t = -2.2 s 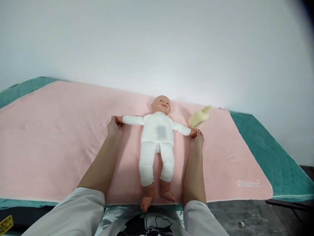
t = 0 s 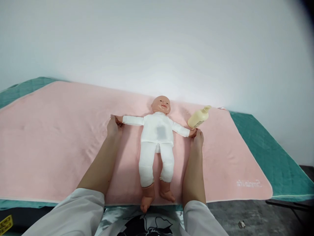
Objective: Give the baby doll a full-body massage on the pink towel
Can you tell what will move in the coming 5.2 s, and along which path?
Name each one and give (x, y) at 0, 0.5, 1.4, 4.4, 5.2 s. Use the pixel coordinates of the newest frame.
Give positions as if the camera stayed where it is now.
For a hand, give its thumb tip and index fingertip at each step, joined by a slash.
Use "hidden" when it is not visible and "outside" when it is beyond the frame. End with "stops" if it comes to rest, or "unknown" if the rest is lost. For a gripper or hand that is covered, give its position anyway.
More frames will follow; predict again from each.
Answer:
left hand: (112, 115)/(118, 116) (115, 115)/(118, 116) (112, 115)/(118, 116) (118, 121)/(110, 124) (115, 121)/(110, 124)
right hand: (197, 129)/(195, 128) (195, 129)/(195, 129) (199, 129)/(195, 129) (200, 132)/(198, 138) (198, 130)/(200, 132)

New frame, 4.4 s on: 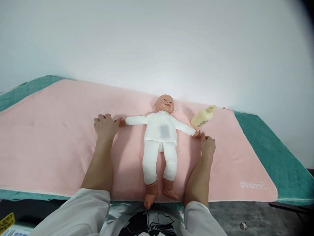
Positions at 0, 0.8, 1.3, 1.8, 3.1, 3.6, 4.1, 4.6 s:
left hand: (122, 119)/(114, 122) (119, 119)/(114, 122) (123, 112)/(117, 108) (152, 132)/(155, 127) (134, 116)/(131, 110) (118, 119)/(119, 116) (117, 118)/(118, 116) (139, 120)/(135, 111)
right hand: (204, 132)/(201, 138) (201, 130)/(203, 132) (204, 128)/(204, 126) (180, 137)/(182, 131) (200, 130)/(200, 126) (203, 132)/(201, 132) (200, 131)/(200, 133) (188, 133)/(190, 128)

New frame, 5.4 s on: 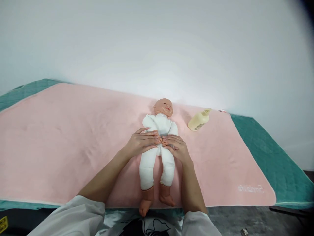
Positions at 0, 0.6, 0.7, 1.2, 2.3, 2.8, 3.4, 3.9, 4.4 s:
left hand: (156, 145)/(161, 142) (149, 136)/(149, 129) (144, 130)/(141, 122) (116, 117)/(117, 117) (116, 118)/(117, 120) (149, 134)/(145, 125) (155, 143)/(158, 137) (148, 134)/(147, 126) (115, 115)/(119, 115)
right hand: (164, 146)/(162, 143) (176, 138)/(178, 132) (183, 135)/(184, 129) (202, 133)/(199, 131) (199, 133)/(201, 130) (174, 141)/(171, 139) (164, 147)/(163, 141) (181, 136)/(183, 130) (205, 135)/(203, 132)

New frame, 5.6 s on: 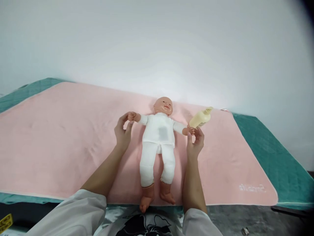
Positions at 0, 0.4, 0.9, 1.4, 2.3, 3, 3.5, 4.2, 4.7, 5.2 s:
left hand: (132, 120)/(129, 114) (152, 134)/(152, 126) (155, 140)/(159, 133) (142, 126)/(140, 118) (119, 119)/(118, 119) (134, 121)/(126, 115) (154, 140)/(157, 133) (154, 139)/(158, 134) (131, 119)/(127, 113) (120, 116)/(118, 117)
right hand: (190, 133)/(196, 127) (174, 140)/(174, 134) (167, 144)/(166, 139) (182, 136)/(185, 130) (199, 135)/(198, 136) (192, 133)/(198, 128) (168, 143)/(167, 139) (167, 143)/(166, 138) (197, 132)/(197, 128) (198, 133)/(198, 133)

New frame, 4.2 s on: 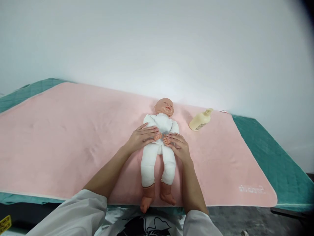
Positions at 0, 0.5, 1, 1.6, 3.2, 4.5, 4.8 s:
left hand: (155, 140)/(159, 134) (133, 120)/(128, 113) (122, 117)/(119, 118) (124, 124)/(122, 128) (148, 107)/(148, 99) (149, 108)/(148, 103) (145, 103)/(136, 96)
right hand: (168, 144)/(167, 139) (197, 133)/(197, 129) (199, 134)/(199, 135) (195, 136)/(203, 138) unknown

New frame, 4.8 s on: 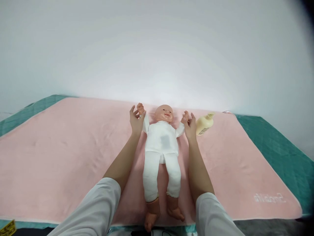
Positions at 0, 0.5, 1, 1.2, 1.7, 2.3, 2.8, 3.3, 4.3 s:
left hand: (145, 112)/(135, 106) (142, 118)/(135, 113) (133, 144)/(128, 144) (133, 150)/(130, 145) (129, 146)/(126, 137) (150, 116)/(135, 104) (152, 122)/(147, 111) (151, 121)/(147, 111) (136, 124)/(131, 119)
right hand: (185, 118)/(190, 113) (190, 132)/(192, 133) (190, 151)/(190, 155) (188, 156)/(187, 152) (190, 150)/(190, 149) (179, 121)/(182, 112) (176, 124)/(179, 116) (177, 124)/(180, 115) (191, 134)/(198, 128)

